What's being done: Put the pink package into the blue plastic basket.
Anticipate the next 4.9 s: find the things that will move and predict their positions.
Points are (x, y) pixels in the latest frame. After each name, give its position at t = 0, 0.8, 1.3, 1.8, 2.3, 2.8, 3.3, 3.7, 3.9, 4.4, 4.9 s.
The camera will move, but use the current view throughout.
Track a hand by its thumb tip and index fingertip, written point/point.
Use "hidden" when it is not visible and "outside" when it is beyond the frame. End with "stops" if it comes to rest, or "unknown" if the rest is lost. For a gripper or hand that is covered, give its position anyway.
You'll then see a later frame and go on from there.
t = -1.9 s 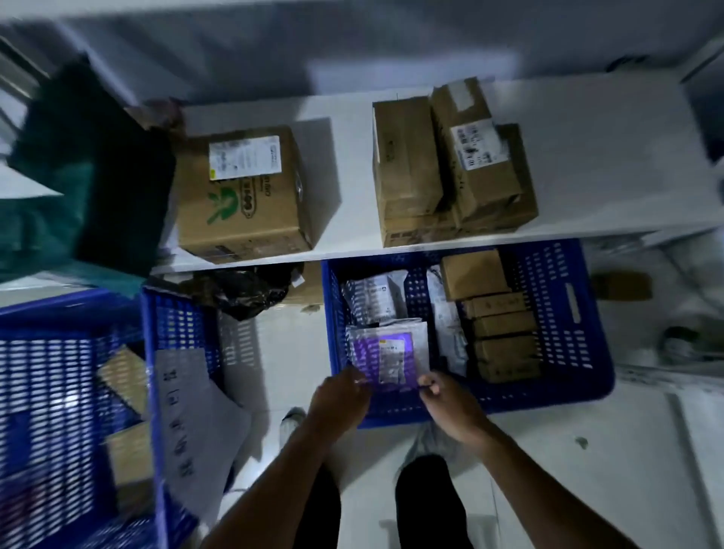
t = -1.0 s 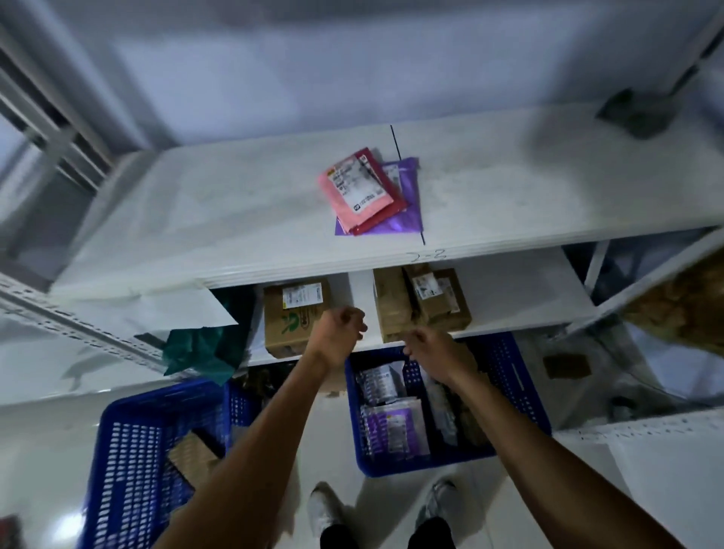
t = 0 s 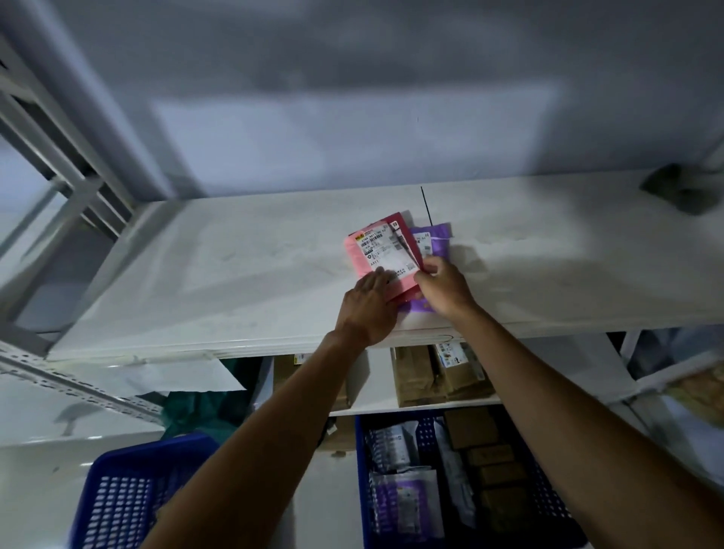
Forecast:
pink mailer package: (382, 257) (347, 274) (304, 314) (299, 302) (298, 304) (305, 311) (306, 322) (320, 333) (326, 347) (367, 388) (429, 499)
left hand: (406, 296)/(389, 278) (365, 307)/(353, 278) (304, 306)/(293, 282) (316, 305)/(299, 270) (330, 334)/(301, 276) (323, 325)/(298, 280) (312, 332)/(296, 316) (299, 331)/(284, 363) (305, 344)/(307, 354) (360, 401)/(361, 388) (398, 489)/(396, 479)
right hand: (417, 272)/(417, 263) (372, 285)/(368, 276) (327, 327)/(326, 313) (301, 298)/(303, 270) (283, 297)/(290, 270) (305, 315)/(313, 286) (319, 329)/(318, 296) (345, 343)/(332, 307) (345, 349)/(337, 322) (397, 410)/(403, 395) (464, 497)/(453, 490)

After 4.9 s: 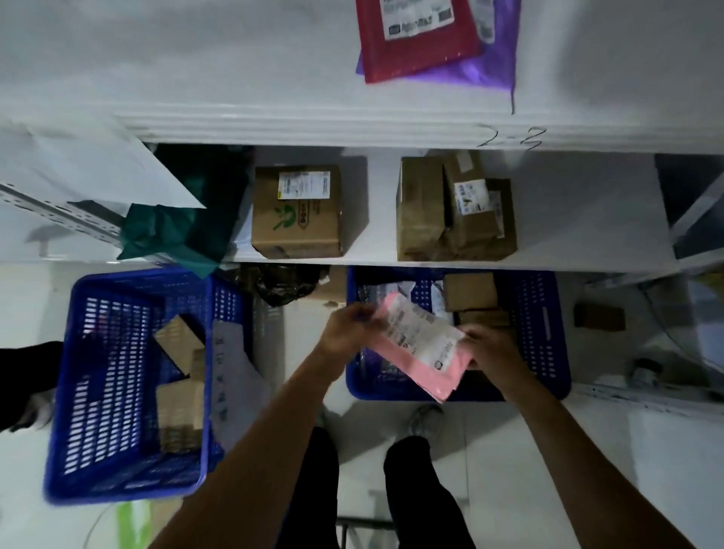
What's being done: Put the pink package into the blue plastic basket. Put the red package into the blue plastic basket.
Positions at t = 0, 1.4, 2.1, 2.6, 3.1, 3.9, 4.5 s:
pink mailer package: (419, 344) (387, 358) stops
red mailer package: (416, 25) (416, 25) (416, 25) (416, 25) (416, 25) (394, 20) (335, 74)
left hand: (384, 331)/(383, 321) (381, 357)/(367, 361) (389, 329)/(393, 339) (381, 294)/(393, 302) (365, 133)/(382, 138) (414, 96)/(395, 40) (321, 93)/(322, 95)
right hand: (459, 347)/(448, 339) (403, 362)/(406, 361) (410, 340)/(407, 348) (437, 324)/(441, 338) (492, 226)/(478, 241) (438, 20)/(453, 18) (362, 88)/(365, 94)

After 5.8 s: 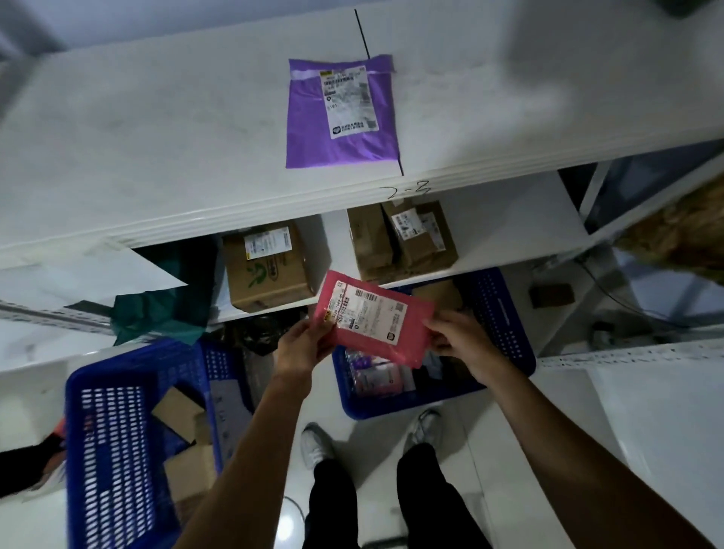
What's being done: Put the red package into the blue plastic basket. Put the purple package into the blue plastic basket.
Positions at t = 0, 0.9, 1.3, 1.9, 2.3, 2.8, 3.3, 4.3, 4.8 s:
red mailer package: (372, 318) (406, 374) (393, 372) (384, 379) stops
purple mailer package: (342, 112) (342, 112) (342, 112) (342, 112) (342, 112) (342, 112) (342, 112) (342, 108) (334, 129)
left hand: (331, 323)/(331, 321) (374, 371)/(372, 386) (367, 367)/(357, 351) (366, 387)/(360, 364) (365, 395)/(363, 380) (370, 368)/(371, 373) (327, 332)/(333, 341) (369, 173)/(337, 132) (354, 215)/(338, 157)
right hand: (423, 323)/(420, 321) (436, 374)/(434, 378) (422, 373)/(419, 374) (407, 378)/(402, 382) (405, 376)/(407, 381) (403, 375)/(405, 383) (404, 356)/(404, 371) (394, 141)/(403, 134) (374, 136)/(369, 150)

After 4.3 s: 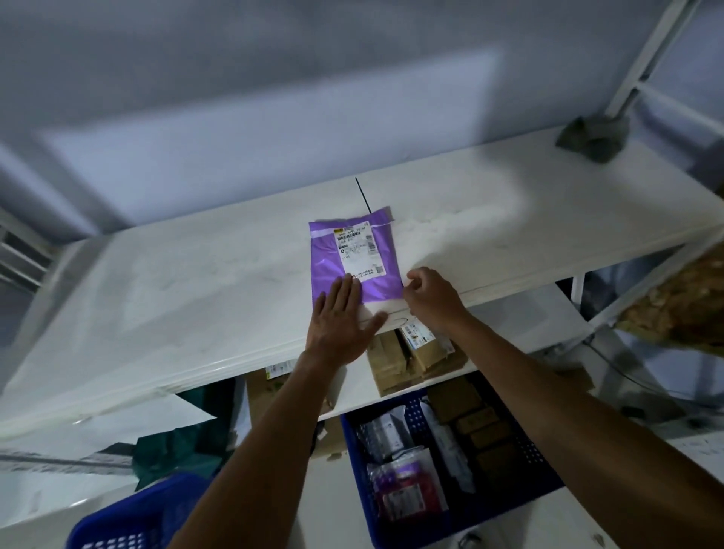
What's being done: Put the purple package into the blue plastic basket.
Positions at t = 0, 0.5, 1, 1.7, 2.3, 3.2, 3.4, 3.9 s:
purple mailer package: (355, 259) (351, 276) (348, 286) (364, 349) (382, 445) (450, 479) (439, 479) (420, 494)
left hand: (384, 312)/(353, 278) (375, 348)/(357, 301) (333, 355)/(344, 330) (345, 410)/(356, 405) (360, 426)/(334, 388) (410, 489)/(413, 478) (400, 485)/(399, 475) (402, 499)/(394, 494)
right hand: (402, 287)/(407, 277) (385, 283)/(382, 293) (379, 314)/(396, 322) (376, 367)/(373, 363) (401, 452)/(394, 434) (479, 482)/(476, 482) (464, 482)/(460, 481) (441, 491)/(441, 496)

